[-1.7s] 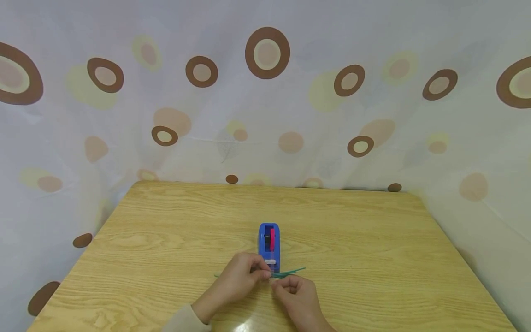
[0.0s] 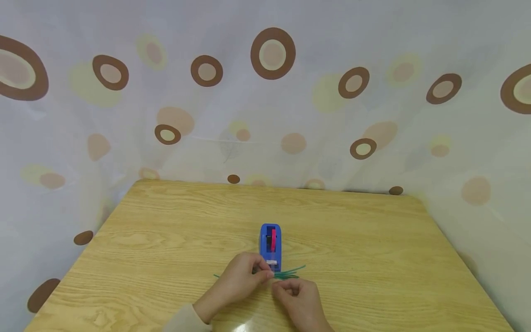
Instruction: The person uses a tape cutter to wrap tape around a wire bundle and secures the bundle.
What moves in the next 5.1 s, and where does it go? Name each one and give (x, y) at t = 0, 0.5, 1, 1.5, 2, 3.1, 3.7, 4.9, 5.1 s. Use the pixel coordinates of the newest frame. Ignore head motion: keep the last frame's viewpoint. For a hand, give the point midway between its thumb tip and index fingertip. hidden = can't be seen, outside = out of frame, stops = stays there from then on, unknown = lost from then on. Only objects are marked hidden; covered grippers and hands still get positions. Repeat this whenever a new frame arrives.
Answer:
strip of clear tape: (273, 278) (273, 279) (273, 277) (274, 272) (276, 268) (274, 265) (272, 271) stops
right hand: (278, 281) (278, 285) (279, 279) (282, 266) (286, 253) (283, 248) (279, 262) (278, 271) (278, 272)

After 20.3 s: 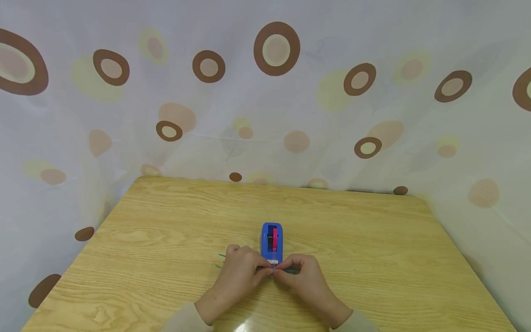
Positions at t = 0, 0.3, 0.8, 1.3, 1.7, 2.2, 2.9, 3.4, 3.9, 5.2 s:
left hand: (279, 266) (279, 266) (279, 265) (277, 266) (278, 267) (278, 267) (277, 266) (280, 266) (278, 261) (274, 255)

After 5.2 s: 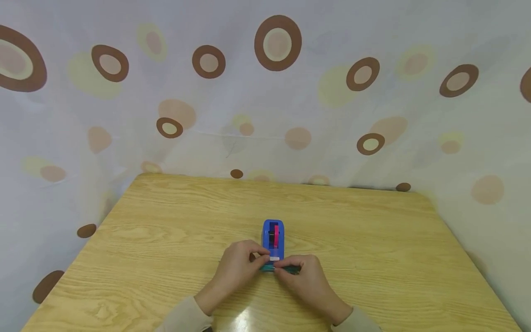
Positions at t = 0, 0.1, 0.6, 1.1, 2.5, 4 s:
green wire bundle: (268, 268) (268, 268) (268, 269) (268, 269) (269, 270) (270, 254)
strip of clear tape: (274, 265) (274, 265) (274, 266) (274, 266) (275, 266) (277, 253)
right hand: (279, 265) (279, 265) (279, 266) (279, 266) (280, 267) (284, 253)

